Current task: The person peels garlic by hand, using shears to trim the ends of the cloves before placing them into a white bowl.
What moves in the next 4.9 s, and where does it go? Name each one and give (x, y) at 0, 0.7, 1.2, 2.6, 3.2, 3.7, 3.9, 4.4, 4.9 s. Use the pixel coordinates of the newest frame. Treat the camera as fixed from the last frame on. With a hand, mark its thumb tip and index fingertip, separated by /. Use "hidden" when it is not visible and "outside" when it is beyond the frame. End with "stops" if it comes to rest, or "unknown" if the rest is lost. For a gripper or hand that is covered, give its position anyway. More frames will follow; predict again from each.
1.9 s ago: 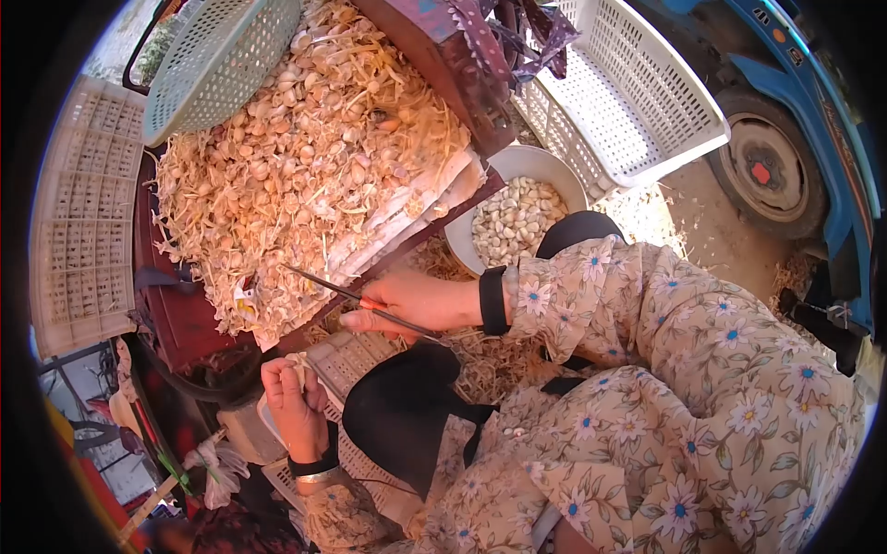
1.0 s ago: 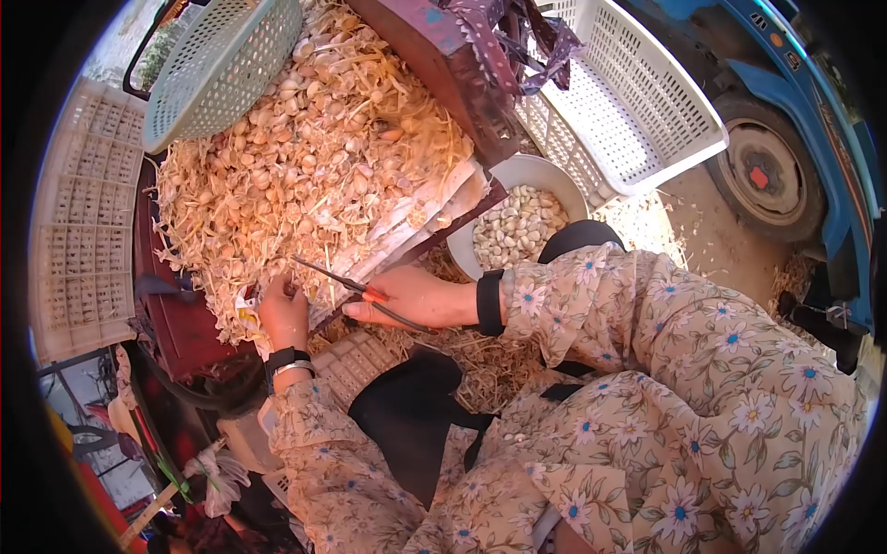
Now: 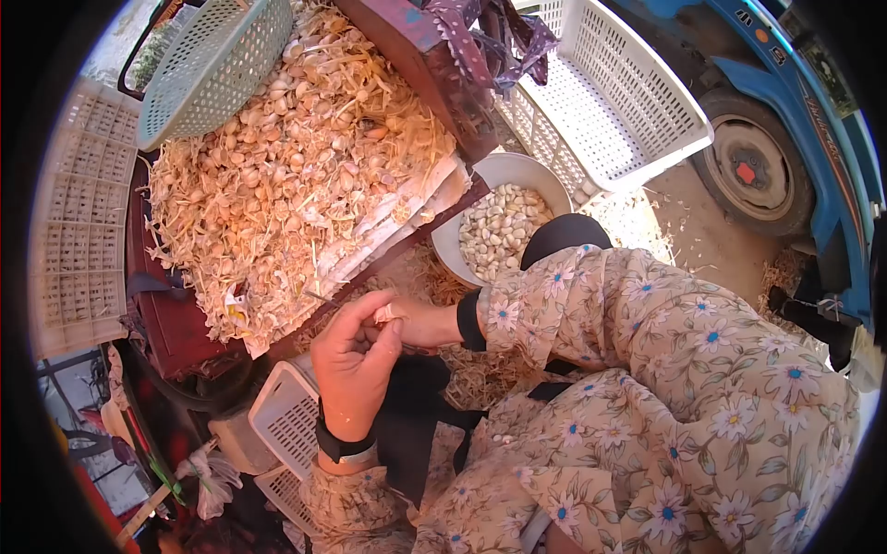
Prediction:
orange-handled shears: (319, 296) (371, 331) (344, 267) (355, 220) (363, 229) (368, 241) (368, 229) (368, 220) (339, 288)
garlic clove: hidden hidden (251, 271) (348, 264) (366, 268) (369, 277) (366, 269) (348, 260) hidden
left hand: (398, 324)/(387, 290) (271, 269)/(259, 261) (260, 272)/(242, 268) (344, 277)/(332, 256) (360, 276)/(350, 262) (366, 280)/(362, 263) (365, 275)/(360, 254) (337, 268)/(342, 250) (325, 277)/(343, 261)
right hand: (358, 320)/(376, 339) (362, 346)/(405, 346) (330, 287)/(374, 302) (357, 268)/(361, 256) (376, 271)/(375, 263) (381, 271)/(386, 259) (377, 262)/(377, 253) (369, 253)/(374, 243) (358, 298)/(351, 268)

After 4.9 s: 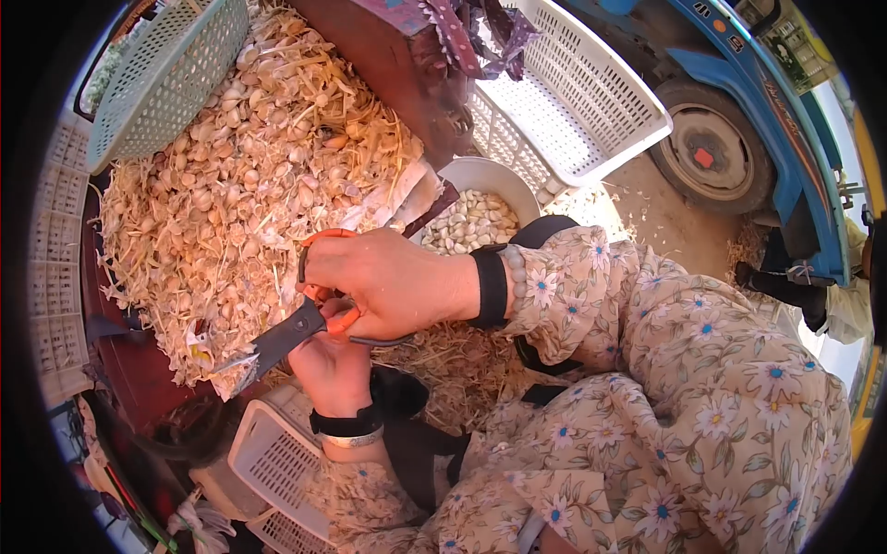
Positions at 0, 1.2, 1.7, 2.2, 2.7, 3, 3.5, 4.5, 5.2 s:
orange-handled shears: (313, 317) (345, 300) (348, 308) (314, 270) (300, 288) (302, 300) (301, 298) (321, 302) (326, 319)
garlic clove: hidden (277, 322) (281, 333) (232, 404) hidden hidden hidden hidden hidden
garlic clove: hidden hidden hidden hidden hidden hidden (222, 313) (249, 326) (264, 336)
left hand: (293, 305)/(311, 286) (278, 333)/(264, 314) (283, 343)/(270, 328) (227, 410)/(221, 396) (203, 330)/(202, 319) (232, 309)/(224, 301) (218, 315)/(208, 310) (245, 329)/(231, 328) (263, 340)/(247, 338)
right hand: (336, 326)/(325, 292) (359, 322)/(371, 285) (363, 320)/(381, 300) (299, 305)/(324, 319) (300, 325)/(325, 323) (305, 337)/(325, 321) (303, 335)/(325, 321) (325, 338)/(346, 298) (327, 347)/(367, 329)

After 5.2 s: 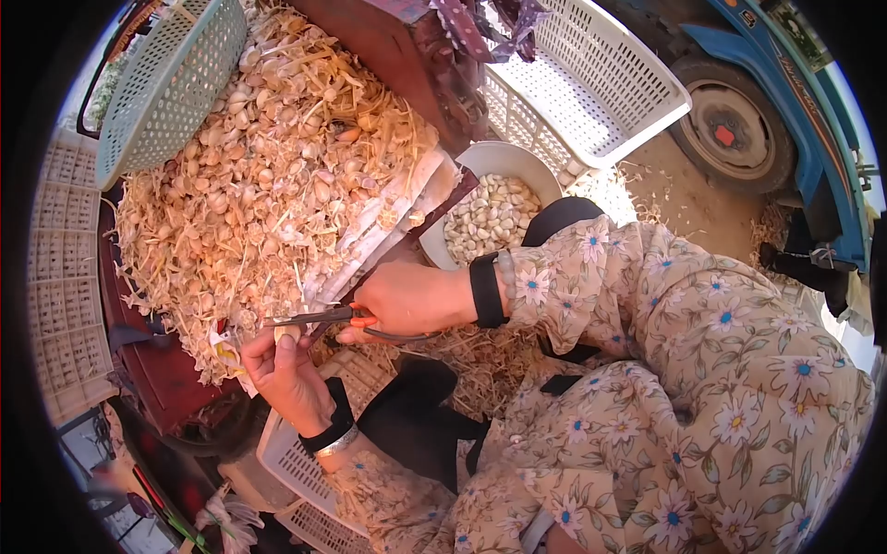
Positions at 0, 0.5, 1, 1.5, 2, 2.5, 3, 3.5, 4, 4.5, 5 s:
orange-handled shears: (348, 314) (334, 298) (342, 315) (348, 324) (339, 277) (332, 277) (328, 277) (314, 273) (320, 283) (341, 266) (345, 298)
garlic clove: (287, 334) (282, 345) (283, 345) (287, 355) (267, 440) hidden hidden hidden hidden hidden hidden
left hand: (286, 338)/(269, 337) (282, 353)/(265, 345) (283, 350)/(265, 348) (281, 354)/(270, 355) (275, 439)/(265, 438) (246, 299)/(235, 295) (251, 290)/(240, 292) (321, 311)/(327, 313) (308, 304)/(337, 290) (323, 314)/(336, 301) (258, 432)/(248, 427)
right hand: (350, 342)/(390, 322) (338, 344)/(363, 305) (358, 343)/(365, 296) (361, 356)/(386, 317) (320, 295)/(386, 316) (315, 304)/(369, 304) (315, 303)/(364, 305) (318, 318)/(328, 292) (327, 305)/(340, 286) (327, 298)/(317, 273) (338, 334)/(336, 314)

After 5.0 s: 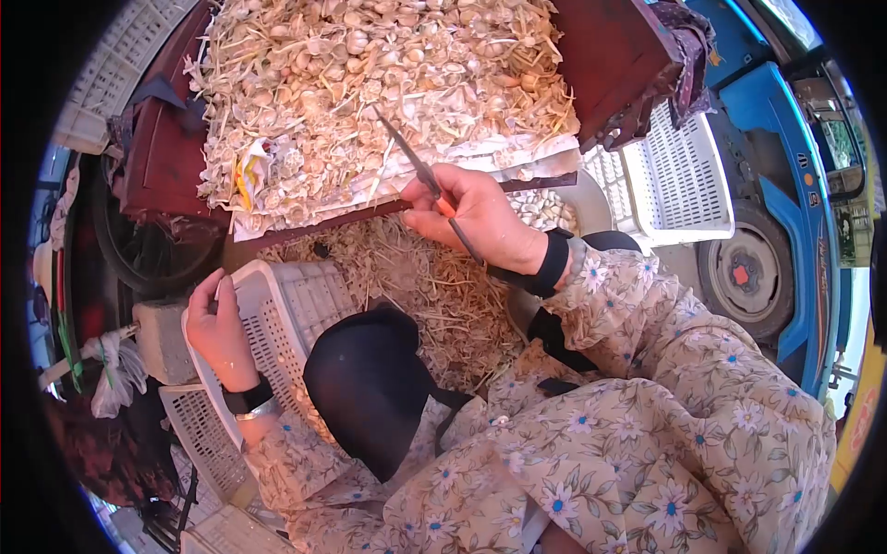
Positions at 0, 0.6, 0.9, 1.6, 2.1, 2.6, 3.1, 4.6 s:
orange-handled shears: (438, 195) (443, 176) (452, 181) (401, 210) (319, 221) (369, 172) (390, 153) (428, 230)
left hand: (225, 281)/(217, 270) (336, 133)/(321, 127) (323, 140)/(312, 139) (318, 142)/(321, 137) (320, 145)/(324, 138) (333, 143)/(338, 138) (308, 108)/(298, 100) (366, 288)/(380, 267)
right hand: (409, 222)/(414, 205) (419, 200)/(425, 192) (419, 208)/(422, 201) (383, 234)/(387, 220) (311, 232)/(334, 244) (344, 184)/(350, 176) (359, 168)/(363, 159) (406, 285)/(399, 252)

